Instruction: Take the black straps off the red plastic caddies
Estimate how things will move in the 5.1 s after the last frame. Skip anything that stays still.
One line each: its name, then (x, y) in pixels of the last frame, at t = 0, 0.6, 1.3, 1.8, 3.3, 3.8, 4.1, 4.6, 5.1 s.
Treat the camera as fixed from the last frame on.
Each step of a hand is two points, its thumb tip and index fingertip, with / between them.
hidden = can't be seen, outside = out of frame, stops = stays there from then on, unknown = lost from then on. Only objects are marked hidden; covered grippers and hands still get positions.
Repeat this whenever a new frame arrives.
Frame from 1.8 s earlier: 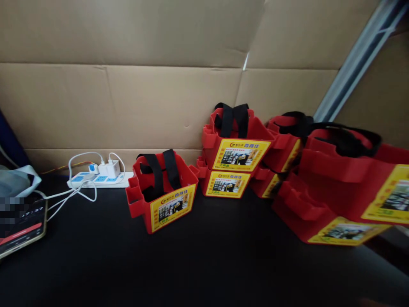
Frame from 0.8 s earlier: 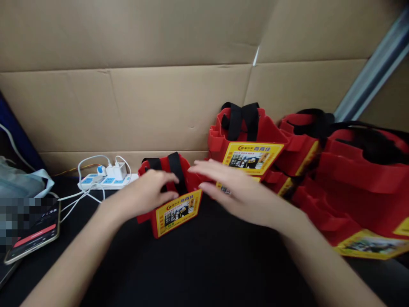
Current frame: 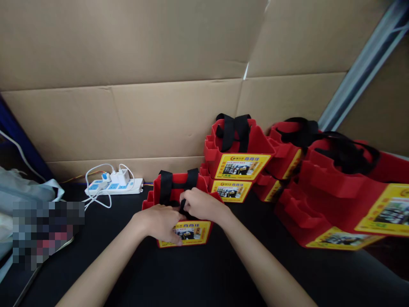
black strap with metal rings: (178, 188) (196, 165) (178, 177) (176, 184) (182, 180) (186, 182) (183, 184) (182, 183) (196, 174)
left hand: (181, 243)/(186, 223) (202, 214)/(193, 191) (162, 184)/(159, 186) (178, 185)/(178, 184) (190, 195)/(191, 173) (182, 189)/(186, 188) (176, 180)/(178, 180) (185, 186)/(188, 177) (109, 166)/(102, 163)
right hand: (189, 204)/(184, 206) (216, 152)/(216, 148) (186, 191)/(185, 177) (187, 193)/(183, 175) (193, 175)/(196, 182) (203, 160)/(205, 166) (196, 183)/(195, 176) (189, 190)/(179, 179) (261, 181)/(249, 173)

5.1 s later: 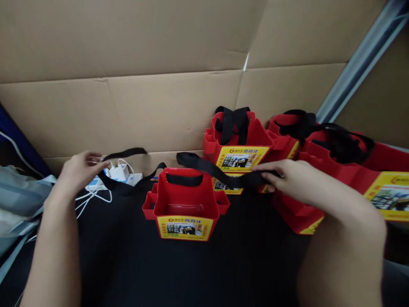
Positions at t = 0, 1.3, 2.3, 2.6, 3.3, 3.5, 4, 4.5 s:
red plastic caddy with yellow label: (186, 207) (180, 205) (162, 208) (155, 208) (155, 206) (154, 209) stops
black strap with metal rings: (195, 167) (185, 214) (194, 191) (201, 194) (199, 191) (195, 192) (194, 198) (208, 189)
left hand: (108, 160)/(100, 157) (165, 168)/(164, 170) (159, 172)/(165, 170) (154, 171)/(158, 170) stops
right hand: (259, 172)/(247, 165) (166, 186)/(170, 182) (204, 180)/(196, 180) (227, 196)/(215, 185) (202, 182)/(189, 169) (187, 179)/(182, 183) (190, 184)/(188, 180) (193, 187)/(187, 171)

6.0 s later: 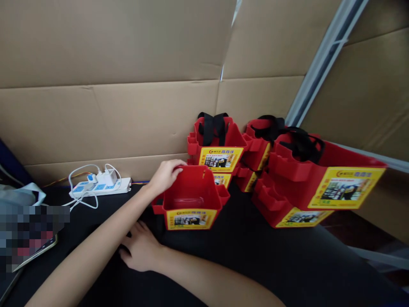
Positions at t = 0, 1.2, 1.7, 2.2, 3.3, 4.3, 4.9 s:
red plastic caddy with yellow label: (190, 199) (140, 175) stops
black strap with metal rings: (128, 239) (71, 230) stops
red plastic caddy with yellow label: (216, 147) (216, 147) (216, 147) (215, 148) (160, 219) (158, 226) (158, 226)
black strap with metal rings: (213, 126) (213, 126) (213, 126) (213, 126) (165, 191) (170, 194) (179, 195)
left hand: (181, 168)/(187, 166) (127, 148)/(129, 136) unknown

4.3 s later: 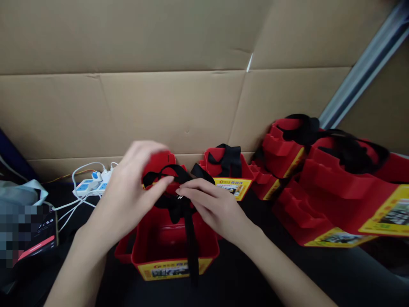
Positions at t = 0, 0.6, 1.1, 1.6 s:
black strap with metal rings: (181, 200) (191, 202) (190, 211) (191, 206)
left hand: (172, 177)/(169, 158) (192, 196)/(190, 201) (198, 208)/(197, 206) (185, 208)/(193, 208)
right hand: (191, 197)/(178, 193) (208, 202)/(202, 205) (206, 199)/(197, 203) (203, 203)/(199, 203)

